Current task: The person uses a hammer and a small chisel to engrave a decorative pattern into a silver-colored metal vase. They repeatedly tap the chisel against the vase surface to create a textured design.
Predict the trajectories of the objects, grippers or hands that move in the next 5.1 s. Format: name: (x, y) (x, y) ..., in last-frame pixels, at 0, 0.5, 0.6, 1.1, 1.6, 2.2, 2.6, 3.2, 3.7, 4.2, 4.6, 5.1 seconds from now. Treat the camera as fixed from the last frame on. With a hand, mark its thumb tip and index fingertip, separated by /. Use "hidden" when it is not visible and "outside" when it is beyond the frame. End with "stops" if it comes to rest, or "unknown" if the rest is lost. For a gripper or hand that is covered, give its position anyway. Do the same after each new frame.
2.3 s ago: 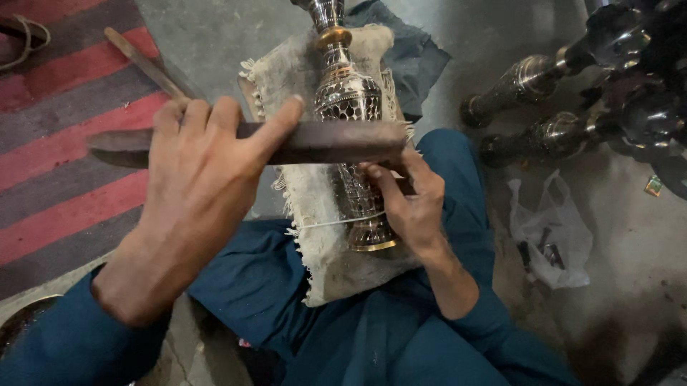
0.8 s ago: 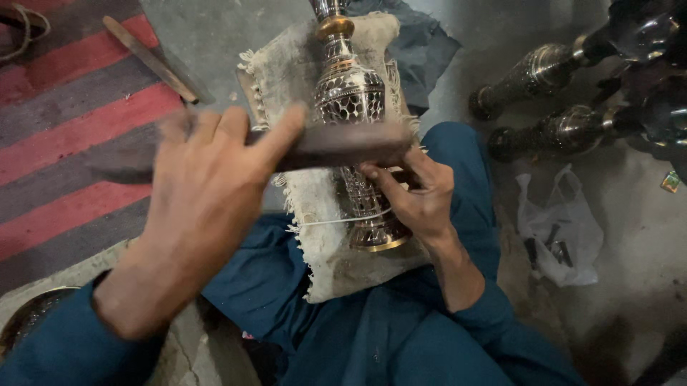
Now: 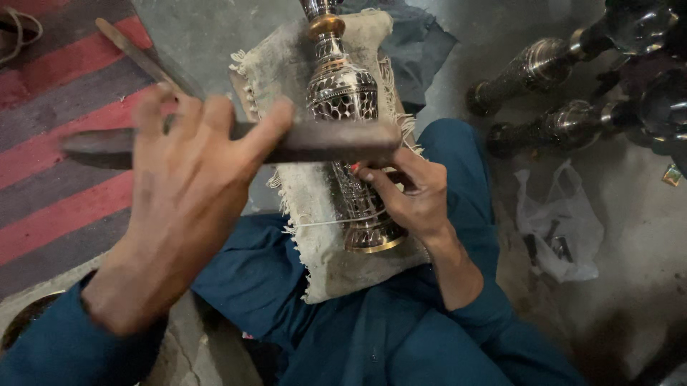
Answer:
dark wooden mallet stick: (234, 145) (282, 125) (235, 138) (281, 134) (277, 140) (284, 143) (291, 128) (283, 126) (238, 129) (229, 129) (236, 152) (267, 222)
small metal chisel: (371, 167) (368, 159) (366, 161) (370, 156) (372, 156) (369, 162) (366, 161) (365, 164) (362, 167) (365, 161) (407, 126) (410, 141)
left hand: (237, 132)/(279, 100) (253, 157)/(276, 85) (230, 132)/(282, 93) (255, 137)/(293, 87) (255, 184)/(260, 101) (265, 174)/(292, 103) (263, 167)/(280, 98) (265, 158)/(279, 92) (238, 120)/(286, 83) (231, 123)/(288, 88) (217, 193)/(223, 129) (291, 238)/(278, 197)
right hand: (367, 171)/(366, 160) (368, 169)/(367, 147) (367, 168)/(364, 151) (366, 167)/(367, 147) (372, 167)/(367, 144) (368, 173)/(366, 153) (367, 173)/(364, 150) (364, 175)/(361, 154) (365, 175)/(357, 161) (363, 169)/(359, 149) (410, 128)/(405, 112) (408, 143)/(411, 123)

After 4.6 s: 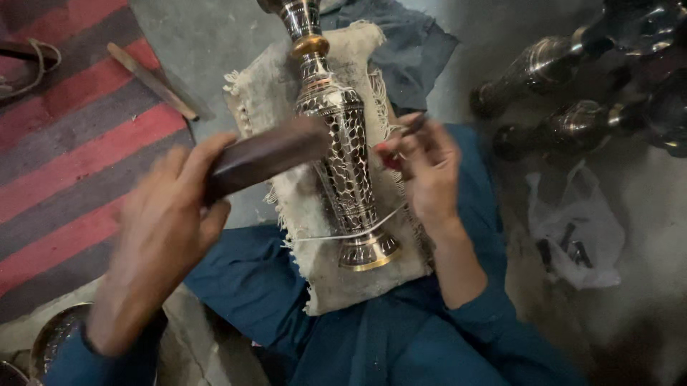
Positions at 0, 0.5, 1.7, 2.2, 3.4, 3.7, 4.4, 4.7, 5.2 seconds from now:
dark wooden mallet stick: (234, 169) (269, 235) (281, 235) (253, 190) (253, 183) (251, 182) (254, 169) (254, 161) (257, 167)
small metal chisel: (404, 136) (408, 151) (367, 155) (362, 156) (361, 161) (361, 163) (364, 153) (359, 155) (378, 135)
left hand: (218, 210)/(221, 148) (293, 250)/(279, 211) (287, 260)/(282, 224) (262, 225)/(237, 177) (246, 199)/(248, 146) (241, 187)/(252, 143) (249, 192)/(241, 135) (246, 186)/(241, 132) (246, 198)/(232, 141)
right hand: (407, 138)/(401, 122) (405, 153)/(408, 132) (360, 170)/(358, 149) (362, 170)/(356, 148) (360, 171)/(354, 148) (361, 174)/(353, 148) (361, 166)/(355, 140) (357, 166)/(353, 144) (380, 141)/(372, 125)

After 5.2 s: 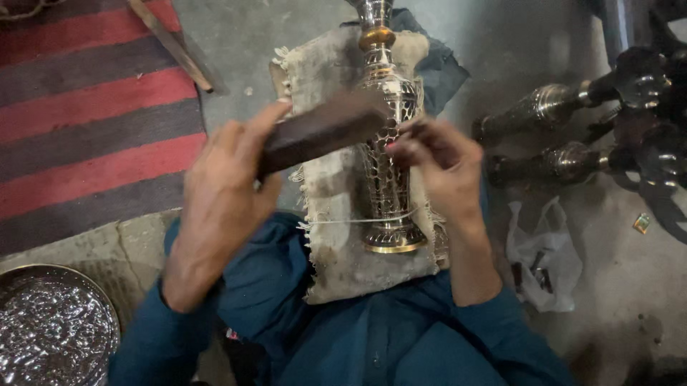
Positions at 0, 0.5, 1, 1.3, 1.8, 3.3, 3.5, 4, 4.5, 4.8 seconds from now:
dark wooden mallet stick: (290, 143) (267, 172) (288, 126) (294, 144) (279, 146) (284, 145) (283, 141) (260, 168) (258, 192) (276, 203)
small metal chisel: (406, 136) (385, 148) (377, 145) (376, 146) (377, 151) (378, 148) (374, 142) (407, 137) (370, 165) (367, 165)
left hand: (267, 173)/(277, 111) (314, 192)/(299, 161) (285, 171)/(271, 101) (274, 176)/(288, 110) (264, 146)/(293, 104) (268, 167)/(296, 111) (268, 171)/(284, 110) (277, 184)/(251, 133) (283, 220)/(262, 194) (284, 227)/(262, 181)
right hand: (406, 143)/(402, 126) (384, 160)/(377, 135) (382, 160)/(377, 137) (380, 161)/(376, 139) (380, 165)/(376, 144) (380, 158)/(378, 131) (374, 158)/(370, 133) (406, 140)/(400, 122) (381, 178)/(365, 161) (378, 177)/(361, 161)

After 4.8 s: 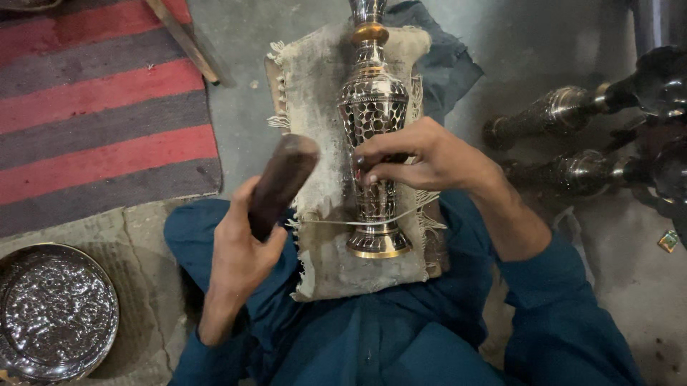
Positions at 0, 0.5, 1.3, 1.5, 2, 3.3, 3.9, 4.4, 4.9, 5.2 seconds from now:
dark wooden mallet stick: (272, 198) (265, 189) (248, 177) (268, 182) (269, 177) (212, 184) (304, 146) (307, 121) (342, 117) (289, 125)
small metal chisel: (362, 165) (358, 168) (358, 163) (357, 162) (360, 159) (407, 141) (402, 177) (396, 173) stops
left hand: (279, 223)/(257, 176) (270, 215)/(248, 153) (265, 207)/(242, 147) (264, 199)/(251, 142) (257, 190)/(264, 147) (272, 197)/(243, 155) (281, 185)/(291, 127) (292, 116)/(349, 84) (295, 141)/(332, 87) (290, 116)/(335, 91)
right hand: (373, 177)/(355, 160) (370, 181)/(349, 163) (364, 178)/(351, 159) (365, 176)/(351, 159) (364, 176)/(356, 164) (401, 150)/(402, 138) (393, 180)/(399, 169) (388, 178)/(392, 167) (389, 173)/(399, 159) (389, 174)/(398, 159)

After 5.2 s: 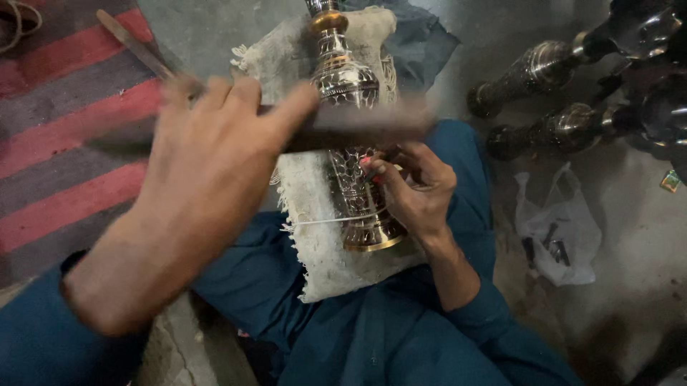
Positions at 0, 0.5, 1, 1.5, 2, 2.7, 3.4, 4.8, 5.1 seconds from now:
dark wooden mallet stick: (263, 131) (286, 119) (242, 117) (309, 104) (288, 135) (269, 186) (261, 195) (249, 170) (268, 171)
small metal chisel: (381, 157) (383, 154) (376, 158) (379, 155) (407, 138) (346, 154) stops
left hand: (262, 121)/(304, 88) (273, 125)/(298, 90) (262, 106)/(300, 74) (272, 138)/(303, 69) (271, 170)/(271, 109) (280, 212)/(261, 181) (258, 216)/(253, 166) (259, 193)/(238, 144) (254, 198)/(250, 149)
right hand: (376, 162)/(383, 145) (376, 161)/(380, 145) (377, 162)/(376, 144) (377, 160)/(377, 145) (403, 144)/(400, 131) (354, 169)/(342, 144) stops

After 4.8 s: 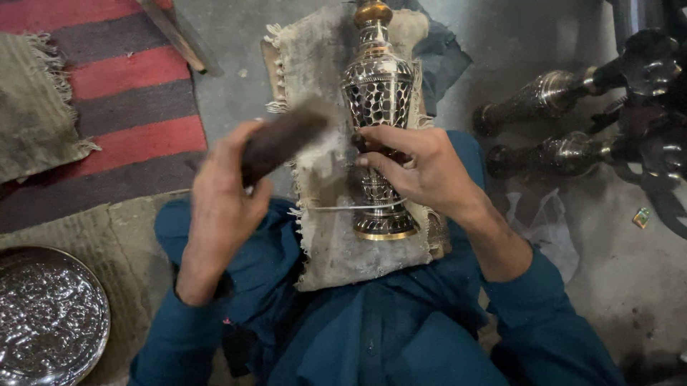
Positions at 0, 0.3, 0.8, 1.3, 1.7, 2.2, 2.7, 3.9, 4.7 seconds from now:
dark wooden mallet stick: (263, 150) (279, 155) (262, 150) (242, 144) (283, 120) (271, 126) (288, 123) (296, 103) (260, 193)
small metal chisel: (360, 144) (361, 147) (359, 144) (385, 139) (377, 140) (381, 136) (379, 136) (380, 138) (417, 156)
left hand: (267, 175)/(257, 121) (259, 181)/(266, 129) (263, 175)/(255, 122) (289, 178)/(267, 131) (271, 164)/(271, 90) (257, 157)/(271, 97) (268, 147)/(288, 84) (281, 140)/(288, 74) (251, 225)/(249, 183)
right hand: (363, 161)/(358, 134) (365, 163)/(358, 137) (364, 159)/(355, 133) (382, 151)/(379, 132) (375, 156)/(376, 132) (378, 148)/(378, 129) (375, 149)/(379, 131) (378, 151)/(377, 130) (384, 179)/(404, 156)

